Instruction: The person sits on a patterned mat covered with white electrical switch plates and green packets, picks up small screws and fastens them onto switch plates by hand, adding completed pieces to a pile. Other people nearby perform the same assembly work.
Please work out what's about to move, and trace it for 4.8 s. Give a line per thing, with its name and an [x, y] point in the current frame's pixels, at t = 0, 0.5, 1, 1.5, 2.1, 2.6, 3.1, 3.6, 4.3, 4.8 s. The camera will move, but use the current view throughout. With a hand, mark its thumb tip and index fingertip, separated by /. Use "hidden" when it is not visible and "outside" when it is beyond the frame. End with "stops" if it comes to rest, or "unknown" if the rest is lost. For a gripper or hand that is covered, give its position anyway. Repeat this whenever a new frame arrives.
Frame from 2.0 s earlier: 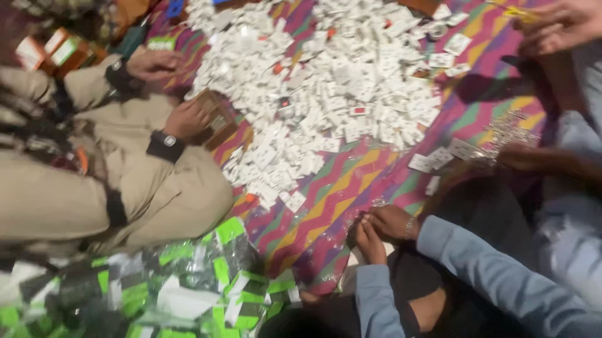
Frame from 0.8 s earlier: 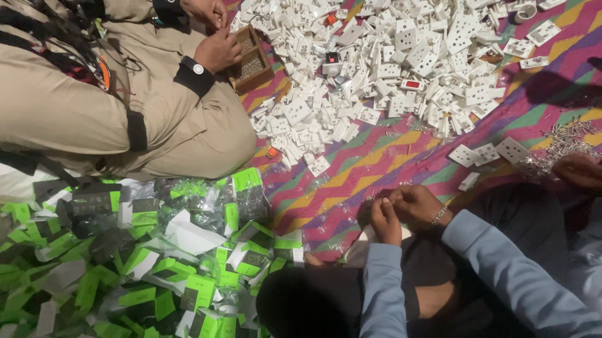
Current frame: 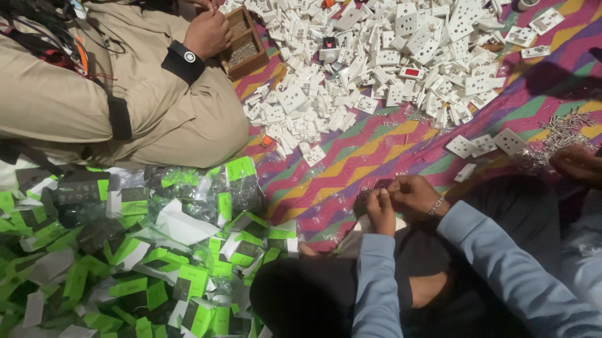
small clear screw packet: [385, 189] [383, 188] [382, 186] [388, 177] [384, 179] [390, 177] [388, 176] stops
left hand: [383, 187]/[385, 188] [386, 186]/[383, 188] [371, 181]/[382, 176] [386, 178]/[387, 169] [390, 180]/[391, 180] [395, 190]/[394, 183] [394, 184]/[393, 183] [390, 179]/[390, 178] [387, 172]/[387, 171] [382, 170]/[391, 176]
right hand: [389, 193]/[388, 192] [410, 172]/[414, 167] [393, 196]/[389, 183] [392, 182]/[390, 174] [388, 178]/[391, 171] [391, 173]/[399, 177] [390, 173]/[396, 177] stops

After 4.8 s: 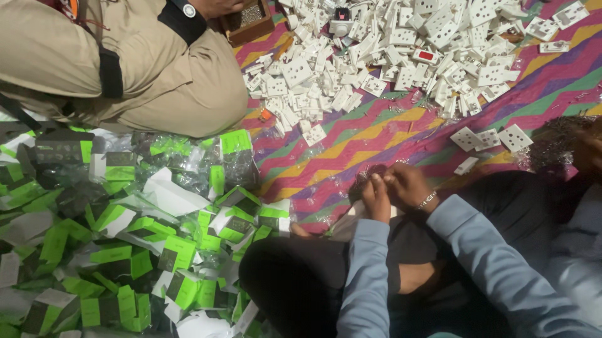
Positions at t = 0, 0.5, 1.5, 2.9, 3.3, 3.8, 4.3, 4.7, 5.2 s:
left hand: [378, 172]/[386, 177] [378, 178]/[384, 178] [375, 182]/[374, 196] [390, 183]/[389, 181] [390, 177]/[388, 176] [388, 178]/[387, 177] [385, 173]/[392, 181] [380, 172]/[387, 179] [379, 174]/[388, 183]
right hand: [387, 177]/[389, 176] [387, 184]/[388, 181] [375, 128]/[375, 128] [387, 174]/[386, 173] [386, 174]/[388, 174] [389, 178]/[385, 170] [385, 181]/[387, 179] [385, 181]/[384, 184] [384, 184]/[385, 187]

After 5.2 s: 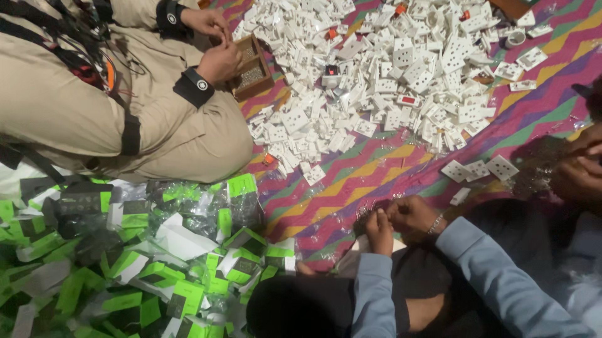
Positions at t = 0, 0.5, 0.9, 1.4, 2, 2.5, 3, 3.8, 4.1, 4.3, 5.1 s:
left hand: [381, 205]/[390, 213] [383, 208]/[390, 219] [383, 214]/[385, 216] [382, 221]/[377, 222] [389, 219]/[383, 215] [379, 220]/[378, 215] [376, 216]/[375, 218] [385, 223]/[383, 224] [385, 224]/[384, 225] [384, 224]/[383, 224] [377, 223]/[379, 226]
right hand: [387, 215]/[388, 218] [391, 223]/[392, 221] [394, 221]/[394, 220] [364, 172]/[368, 168] [378, 191]/[377, 186] [381, 217]/[378, 212] [380, 215]/[381, 219] [389, 229]/[393, 225] [392, 225]/[395, 224] [389, 227]/[393, 224] [385, 229]/[387, 226]

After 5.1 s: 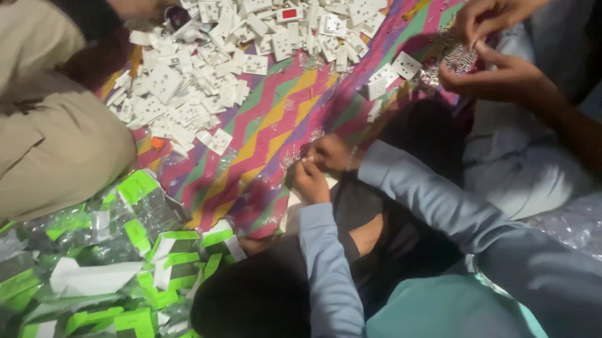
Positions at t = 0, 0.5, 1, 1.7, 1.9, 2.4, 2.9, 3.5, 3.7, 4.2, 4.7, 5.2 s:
left hand: [306, 160]/[310, 161] [297, 160]/[303, 169] [305, 164]/[298, 169] [306, 160]/[303, 162] [308, 159]/[305, 161] [314, 158]/[311, 160] [311, 153]/[308, 154] [315, 156]/[313, 157] [315, 156]/[313, 157] [316, 146]/[314, 142] [313, 147]/[312, 145] [310, 145]/[318, 143]
right hand: [316, 162]/[317, 159] [313, 153]/[311, 149] [328, 84]/[324, 75] [342, 53]/[343, 52] [333, 62]/[328, 57] [311, 68]/[298, 53] [304, 70]/[296, 55] [287, 120]/[286, 112] [297, 123]/[293, 116] [319, 140]/[322, 145] [317, 145]/[321, 148] [315, 148]/[312, 145]

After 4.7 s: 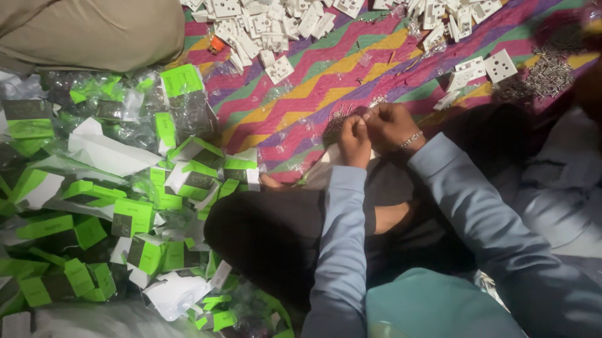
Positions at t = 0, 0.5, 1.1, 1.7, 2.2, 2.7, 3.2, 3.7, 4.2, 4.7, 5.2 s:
small clear screw packet: [364, 115] [360, 117] [356, 117] [358, 115] [355, 115] [354, 121] [354, 123] hidden hidden hidden hidden
left hand: [362, 117]/[361, 115] [359, 115]/[366, 116] [355, 117]/[358, 116] [355, 122]/[356, 116] [355, 123]/[356, 118] [347, 116]/[355, 127] [351, 121]/[356, 122] [346, 120]/[350, 127] [352, 129]/[343, 133] [364, 122]/[360, 114] [361, 122]/[361, 119]
right hand: [367, 116]/[368, 122] [364, 118]/[362, 115] [357, 118]/[360, 118] [356, 117]/[363, 117] [358, 116]/[362, 121] [357, 126]/[356, 123] [358, 124]/[361, 125] [368, 118]/[369, 117] [358, 83]/[357, 79] [367, 118]/[365, 118] [365, 119]/[368, 124]

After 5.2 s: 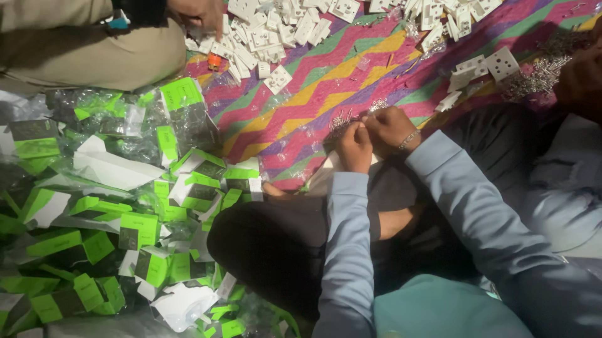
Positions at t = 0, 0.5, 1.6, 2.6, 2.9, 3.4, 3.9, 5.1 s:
left hand: [362, 124]/[362, 120] [362, 123]/[365, 122] [363, 123]/[366, 119] [353, 122]/[363, 134] [357, 123]/[357, 119] [348, 123]/[348, 127] [356, 126]/[349, 127] [352, 132]/[352, 129]
right hand: [367, 120]/[370, 125] [365, 119]/[367, 121] [366, 121]/[359, 123] [362, 131]/[360, 132] [364, 126]/[361, 122] [376, 114]/[377, 109] [353, 79]/[355, 77] [356, 124]/[361, 126]

